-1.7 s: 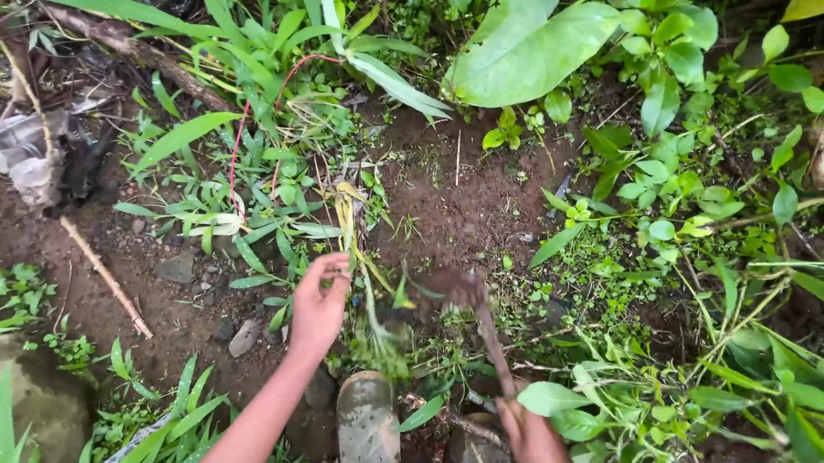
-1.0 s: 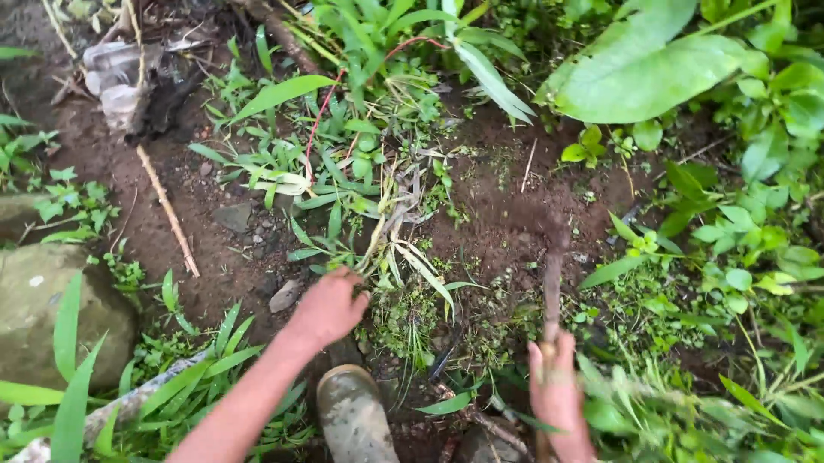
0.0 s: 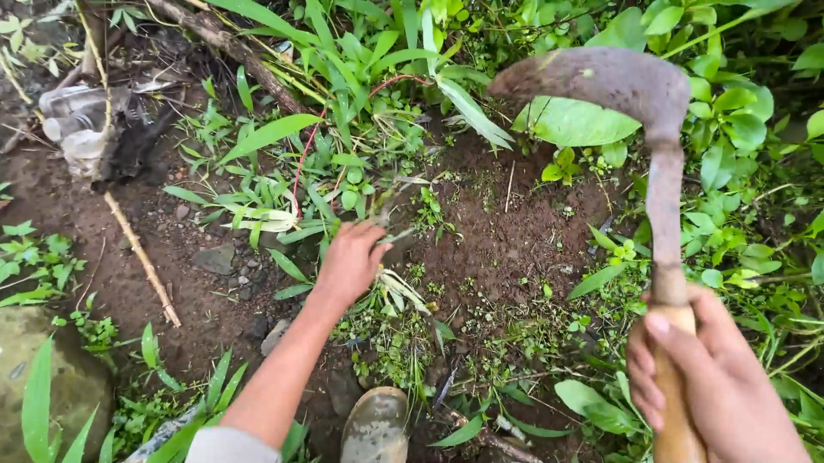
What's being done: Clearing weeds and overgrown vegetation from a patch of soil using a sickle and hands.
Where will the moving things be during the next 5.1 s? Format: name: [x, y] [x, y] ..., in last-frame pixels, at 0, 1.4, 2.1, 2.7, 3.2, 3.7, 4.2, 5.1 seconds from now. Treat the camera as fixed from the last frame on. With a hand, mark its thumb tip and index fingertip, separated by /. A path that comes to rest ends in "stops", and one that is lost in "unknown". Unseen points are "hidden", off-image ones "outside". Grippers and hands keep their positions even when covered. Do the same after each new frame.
sickle with wooden handle: [666, 206] [534, 219] [529, 242] [479, 273] [454, 220] [428, 205] [441, 292] [458, 299]
left hand: [383, 245]/[387, 234] [309, 246]/[258, 214] [303, 248]/[251, 218] [293, 249]/[245, 215] [292, 245]/[245, 215] [292, 244]/[251, 214] [286, 239]/[245, 212] [290, 241]/[245, 212]
right hand: [644, 319]/[640, 318] [536, 269]/[534, 271] [531, 293]/[530, 299] [486, 329]/[484, 329] [443, 269]/[445, 265] [420, 247]/[422, 244] [464, 349]/[466, 344] [477, 350]/[478, 350]

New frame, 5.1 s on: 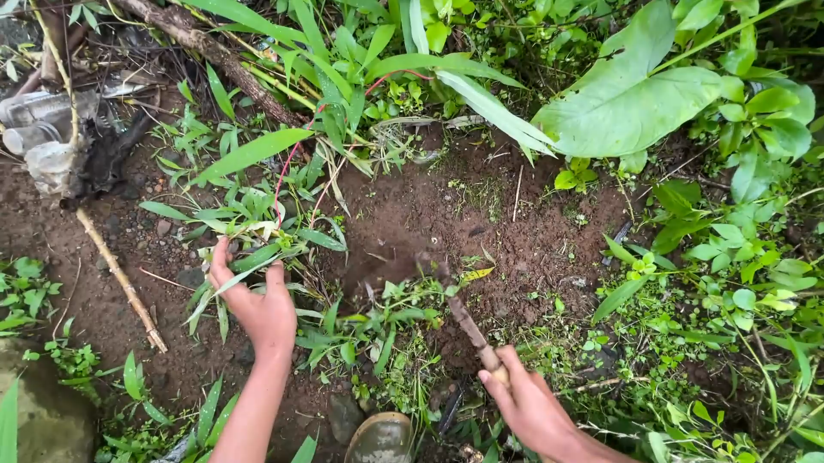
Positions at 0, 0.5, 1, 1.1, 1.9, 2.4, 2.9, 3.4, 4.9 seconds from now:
sickle with wooden handle: [463, 319] [436, 281] [544, 286] [550, 271] [474, 204] [462, 188] [497, 211] [453, 249] [460, 204]
left hand: [278, 266]/[225, 237] [261, 251]/[162, 240] [410, 244]/[441, 212] [393, 192]/[433, 167] [351, 135]/[350, 120] [352, 141]/[348, 126] [355, 139]/[354, 132] [361, 132]/[361, 129] [331, 152]/[321, 161]
right hand: [486, 376]/[486, 376] [453, 334]/[453, 332] [546, 365]/[548, 358] [544, 347]/[546, 344] [451, 261]/[453, 259] [441, 238]/[444, 232] [475, 266]/[472, 269] [447, 306]/[447, 307] [449, 249]/[452, 248]

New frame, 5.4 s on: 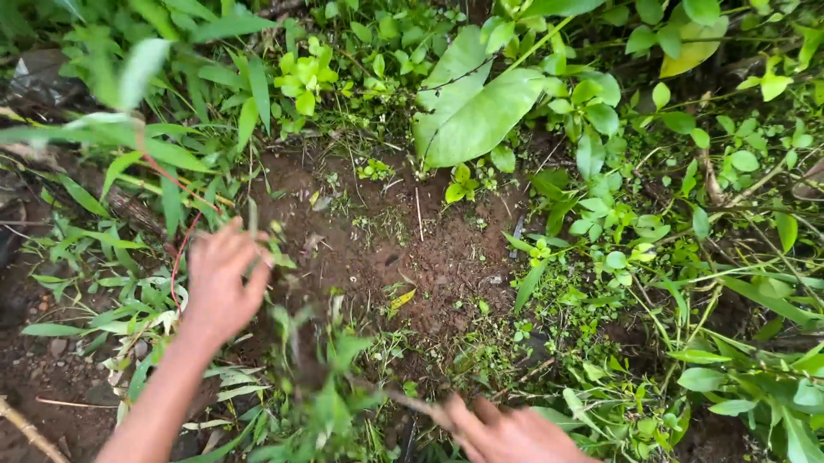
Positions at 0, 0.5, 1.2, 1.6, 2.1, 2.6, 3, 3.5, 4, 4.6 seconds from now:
sickle with wooden handle: [393, 396] [510, 331] [444, 224] [584, 94] [451, 210] [471, 218] [467, 219] [440, 228] [174, 106] [167, 245]
bundle of branches and green stalks: [103, 193] [103, 193] [103, 193] [103, 193] [103, 193] [18, 137] outside outside outside outside
left hand: [267, 264]/[271, 256] [379, 400]/[380, 398] [429, 461]/[444, 423] [392, 413]/[403, 387] [125, 213]/[123, 170] [106, 207]/[120, 182] outside outside/[2, 412] [137, 375]/[136, 334] [82, 301]/[84, 293]
right hand: [452, 433]/[449, 402] [550, 411]/[553, 378] [469, 271]/[470, 274] [555, 142]/[554, 148] [462, 271]/[465, 273] [483, 282]/[486, 279] [479, 280]/[483, 277] [457, 299]/[472, 272] [212, 180]/[222, 161] [192, 281]/[215, 261]

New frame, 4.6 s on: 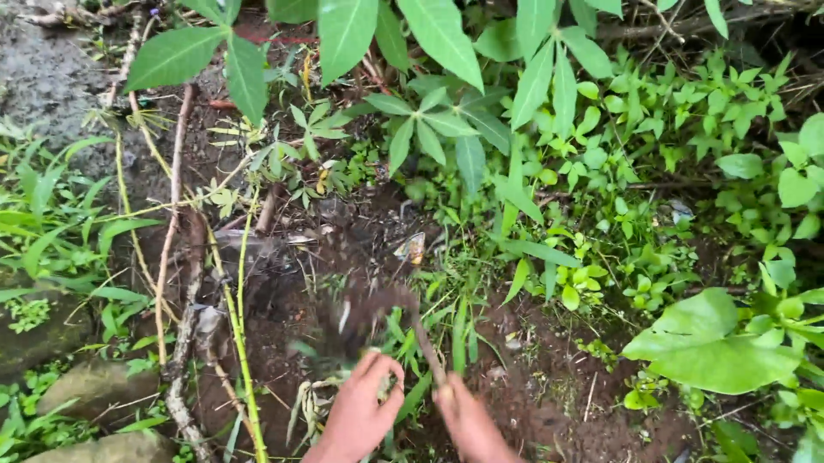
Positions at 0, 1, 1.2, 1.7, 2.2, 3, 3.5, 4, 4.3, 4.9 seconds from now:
sickle with wooden handle: [426, 347] [450, 240] [467, 260] [553, 267] [647, 276] [528, 454] [705, 450] [677, 461] [627, 403] [542, 336]
colorful snack wrapper: hidden [385, 201] [389, 225] hidden hidden [290, 340] stops
bunch of long-bladed grass: hidden hidden hidden hidden [491, 239] [496, 306] [484, 271] [484, 271] [484, 271] [437, 287]
left hand: [401, 389]/[402, 383] [380, 375]/[381, 361] [396, 370]/[397, 353] [425, 323]/[423, 309] [461, 361]/[466, 329] [403, 286]/[381, 248] [533, 324]/[548, 286] [476, 279]/[476, 242] [490, 303]/[485, 257] [446, 283]/[460, 277]
right hand: [441, 390]/[448, 373] [444, 271]/[446, 272] [467, 318]/[469, 314] unknown

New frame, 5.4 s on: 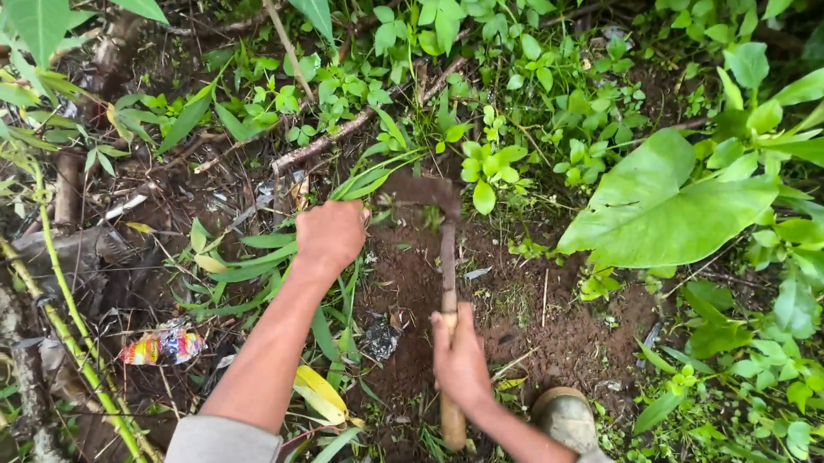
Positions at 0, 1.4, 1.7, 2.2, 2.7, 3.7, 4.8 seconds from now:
sickle with wooden handle: [448, 264] [482, 293] [416, 285] [528, 292] [518, 194] [527, 275] [510, 217]
bunch of long-bladed grass: [290, 244] [194, 271] stops
leafy grass sprig: hidden [365, 166] [365, 166] [365, 166] [365, 166] [376, 124] [413, 96]
left hand: [342, 223]/[359, 222] [329, 246]/[324, 214] [293, 232]/[296, 209] [378, 236]/[369, 205] [437, 157]/[402, 98] [403, 140]/[405, 163] [444, 140]/[442, 140]
right hand: [437, 318]/[438, 319] [478, 361]/[479, 372] [414, 346]/[417, 351] [521, 357]/[520, 368] [502, 243]/[497, 245] [528, 340]/[526, 335] [486, 266]/[486, 272]

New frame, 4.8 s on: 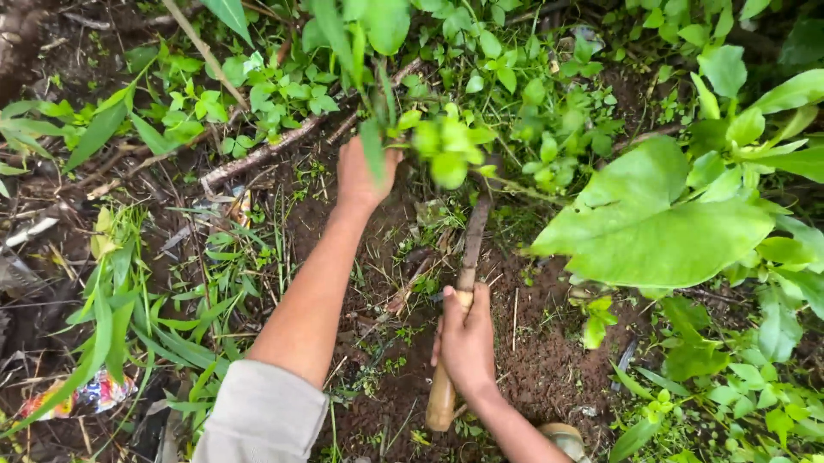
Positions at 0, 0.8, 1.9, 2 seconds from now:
sickle with wooden handle: [474, 238] [487, 311] [600, 317] [580, 311]
leafy grass sprig: [367, 103] [295, 185] [464, 248] [468, 250]
left hand: [401, 152]/[400, 151] [301, 252]/[303, 263] [462, 285]/[426, 275] [443, 284]/[435, 266]
right hand: [448, 294]/[449, 300] [492, 378]/[493, 366] [584, 376]/[582, 388] [568, 360]/[565, 365]

